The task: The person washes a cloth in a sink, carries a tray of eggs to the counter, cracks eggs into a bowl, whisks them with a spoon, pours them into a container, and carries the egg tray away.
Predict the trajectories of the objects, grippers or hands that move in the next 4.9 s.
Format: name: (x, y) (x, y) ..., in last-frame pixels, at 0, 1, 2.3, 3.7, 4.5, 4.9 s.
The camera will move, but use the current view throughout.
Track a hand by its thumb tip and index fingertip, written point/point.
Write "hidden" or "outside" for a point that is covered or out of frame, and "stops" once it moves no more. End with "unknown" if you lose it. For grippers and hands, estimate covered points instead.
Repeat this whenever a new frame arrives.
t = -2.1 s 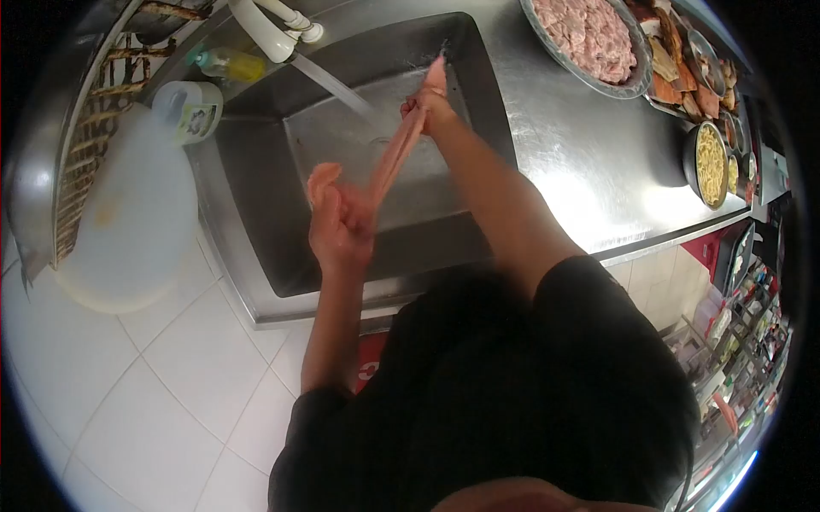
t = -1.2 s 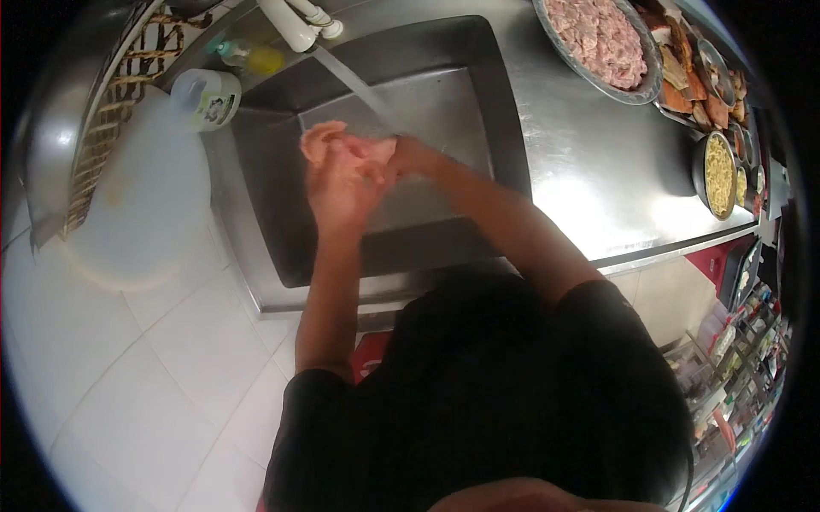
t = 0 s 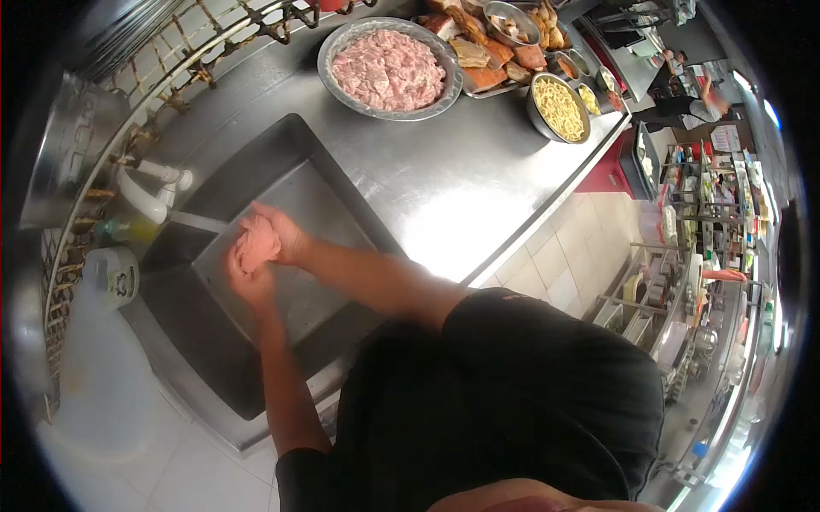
pink cloth: (258, 241) (273, 235) (340, 250) (361, 234) (565, 261) (513, 341)
left hand: (253, 254)/(242, 240) (256, 266)/(254, 260) (270, 280)/(243, 262) (258, 269)/(238, 265) (580, 230)/(584, 219) (595, 213)/(595, 208)
right hand: (254, 205)/(239, 223) (253, 255)/(201, 255) (327, 275)/(332, 258) (418, 268)/(404, 247) (621, 281)/(617, 275) (554, 330)/(550, 333)

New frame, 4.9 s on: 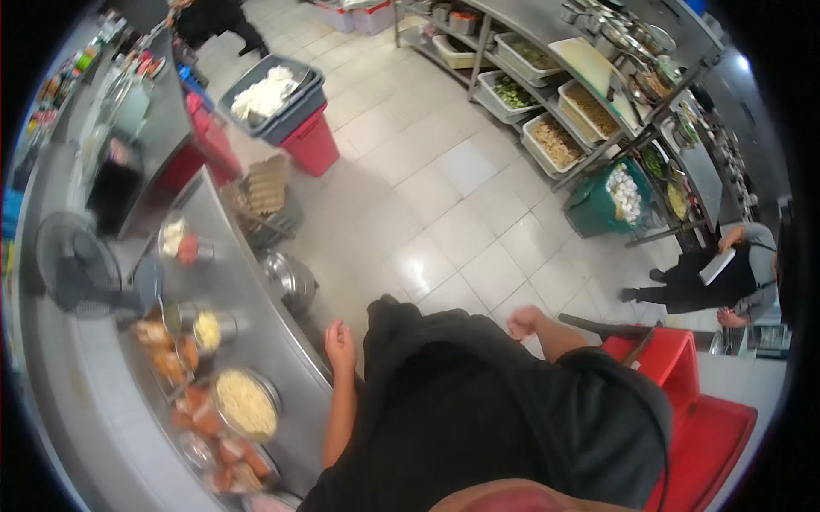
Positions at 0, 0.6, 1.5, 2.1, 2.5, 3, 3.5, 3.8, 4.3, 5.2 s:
pink cloth: (518, 329) (482, 277) (479, 129) outside stops
gray tub of rice with metal bowls: (272, 97) (272, 97) (272, 97) (272, 97) (272, 97) (272, 97) (272, 97) (278, 92) (274, 94) (267, 79)
left hand: (346, 329)/(340, 320) (345, 218)/(342, 213) (363, 139)/(361, 143) (352, 105)/(350, 107) (336, 140)/(332, 146) (310, 201)/(308, 207) (255, 130)/(263, 139) (259, 103)/(266, 111) (258, 108)/(266, 114) (253, 135)/(257, 135)
right hand: (510, 322)/(513, 332) (479, 271)/(480, 276) (473, 103)/(472, 108) outside (435, 61)/(436, 68) (401, 93)/(404, 101) (328, 76)/(331, 91) (343, 80)/(339, 90) (321, 80)/(315, 92) (299, 74)/(292, 82)

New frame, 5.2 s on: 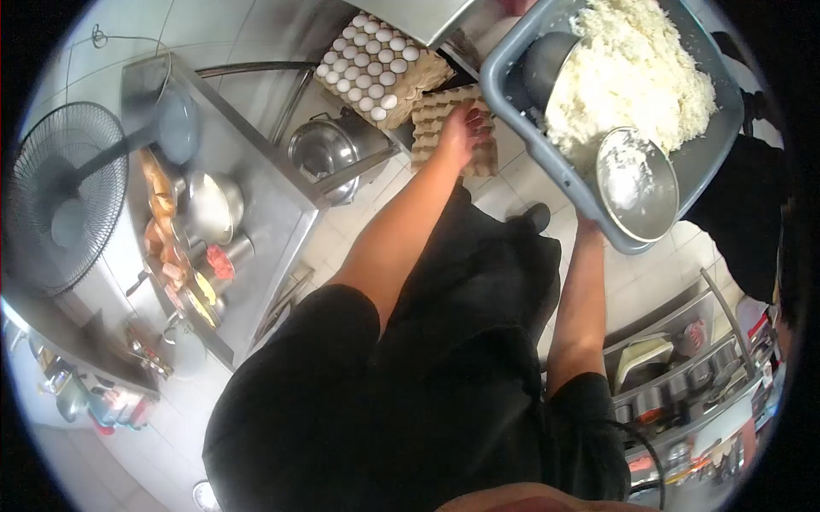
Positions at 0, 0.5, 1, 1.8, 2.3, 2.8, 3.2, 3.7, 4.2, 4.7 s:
gray tub of rice with metal bowls: (619, 109) (611, 67) stops
cardboard tray of white eggs: (375, 68) (375, 68) (388, 67) (383, 71) (425, 120) (451, 205) (466, 353) (564, 501) outside outside
left hand: (466, 104)/(476, 105) (374, 99)/(377, 98) (367, 102)/(373, 101) (352, 93)/(366, 95) (387, 165)/(383, 159) (371, 226)/(378, 215) (375, 369)/(383, 346) outside outside outside
right hand: (626, 190)/(615, 163) (491, 125)/(511, 121) (430, 62)/(448, 48) (403, 26)/(417, 26) (484, 114)/(497, 114) (503, 262)/(513, 265) (496, 430)/(506, 407) outside outside outside

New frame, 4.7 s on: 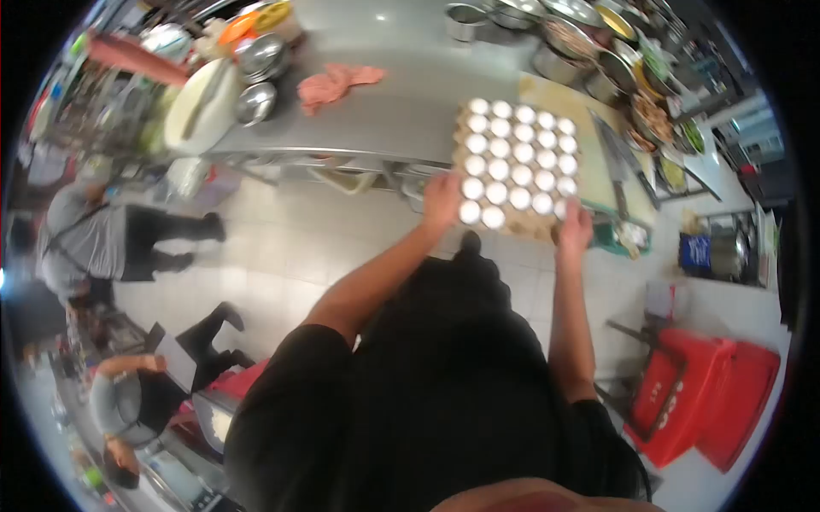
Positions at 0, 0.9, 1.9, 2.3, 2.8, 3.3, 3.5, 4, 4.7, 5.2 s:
cardboard tray of white eggs: (518, 168) (616, 273) (500, 387) stops
steel mixing bowl: (263, 56) (263, 56) (181, 239) (186, 229) (166, 285) (397, 379) (653, 411) (703, 461) (589, 402) (602, 411)
white egg: (542, 204) (542, 204) (510, 465) (530, 456) (543, 461) (580, 461) (591, 463) (604, 452) (653, 414) (654, 446)
left hand: (454, 170)/(453, 175) (576, 302)/(567, 293) (181, 342)/(179, 342) (181, 326)/(180, 322) (175, 372)/(177, 376) (396, 508)/(388, 509) outside outside (567, 450)/(563, 445) (562, 458)/(568, 453)
right hand: (570, 193)/(567, 199) (665, 328)/(665, 318) (513, 467)/(514, 469) (524, 458)/(543, 456) (537, 462)/(550, 459) (579, 463)/(586, 459) (591, 465)/(596, 459) (601, 455)/(609, 448) (654, 416)/(660, 408) (654, 448)/(660, 439)

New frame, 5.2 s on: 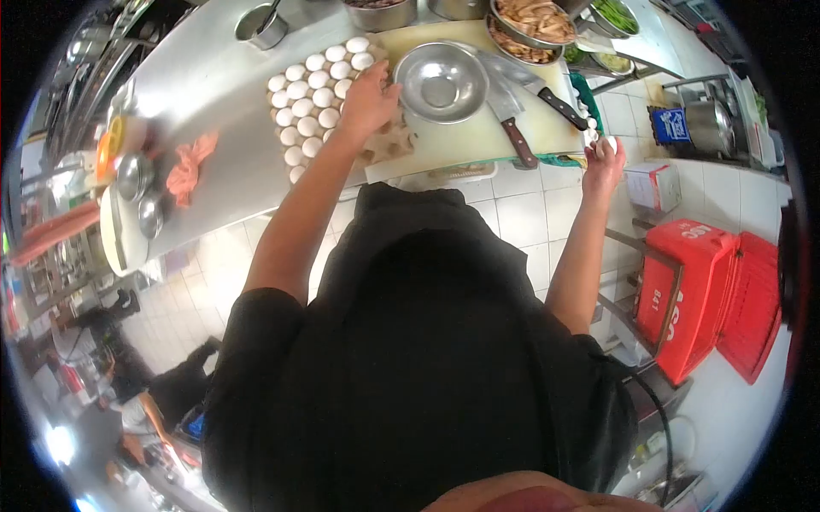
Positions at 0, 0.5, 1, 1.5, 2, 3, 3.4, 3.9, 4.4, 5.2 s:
white egg: (607, 146) (452, 69) (447, 48) (625, 92) hidden hidden hidden hidden hidden hidden
white egg: (356, 128) (356, 128) (356, 128) (356, 128) (357, 131) (623, 181) (593, 167) (503, 69) (451, 45) hidden
white egg: (297, 174) (296, 157) (298, 154) (293, 152) (275, 170) (302, 178) (301, 179) (288, 175) (292, 186) (384, 136)
white egg: hidden hidden hidden hidden (300, 178) (299, 185) (302, 185) (279, 191) (295, 211) (387, 163)
left hand: (393, 85)/(383, 67) (304, 155)/(295, 140) (300, 160)/(291, 148) (301, 156)/(291, 146) (262, 172)/(266, 164) (308, 183)/(307, 164) (312, 182)/(309, 163) (294, 183)/(279, 172) (293, 193)/(282, 185) (396, 142)/(389, 121)
right hand: (605, 141)/(605, 136) (439, 74)/(453, 62) (436, 47)/(443, 42) (615, 82)/(639, 85) (369, 143)/(346, 127) (629, 176)/(629, 175) (598, 162)/(597, 158) (497, 72)/(510, 60) (436, 49)/(449, 42) (540, 132)/(564, 97)

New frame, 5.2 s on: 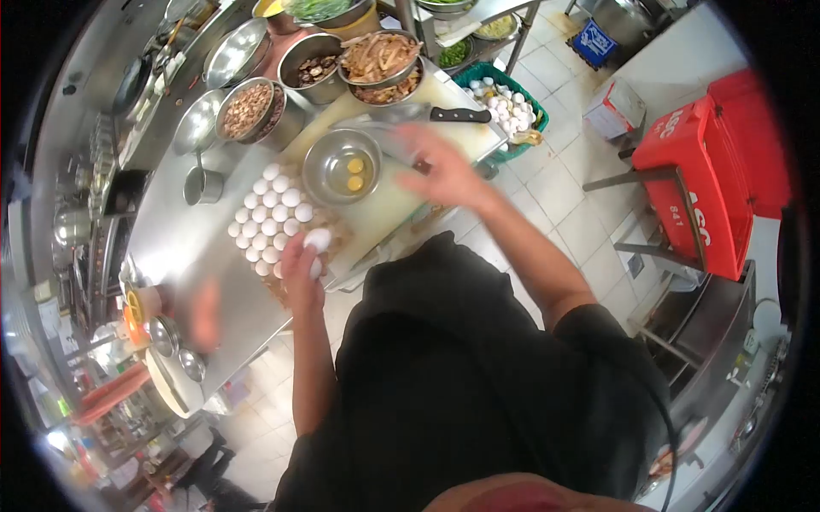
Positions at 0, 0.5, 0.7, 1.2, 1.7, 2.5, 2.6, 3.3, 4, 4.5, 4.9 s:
white egg: (316, 239) (536, 134) (522, 141) (519, 123) (341, 151) (347, 129) (391, 82) hidden hidden hidden hidden
white egg: (293, 284) (293, 284) (293, 284) (290, 281) (295, 282) (295, 283) (291, 285) (365, 228) (568, 136) (580, 137) (523, 146)
white egg: (315, 266) (353, 229) (320, 254) (287, 289) (285, 298) (285, 304) (282, 305) (289, 281) (296, 258) stops
left hand: (312, 247)/(303, 232) (370, 218)/(360, 206) (332, 241)/(321, 229) (295, 276)/(277, 268) (291, 289)/(279, 282) (291, 292)/(278, 286) (291, 291)/(276, 286) (353, 225)/(349, 212) (301, 261)/(289, 246) stops
right hand: (404, 171)/(399, 127) (527, 135)/(535, 127) (527, 137)/(531, 135) (511, 120)/(507, 113) (333, 157)/(337, 139) (342, 117)/(340, 121) (387, 77)/(385, 73) (358, 235)/(332, 208) (565, 135)/(573, 123) (579, 133)/(591, 131) (522, 140)/(525, 134)

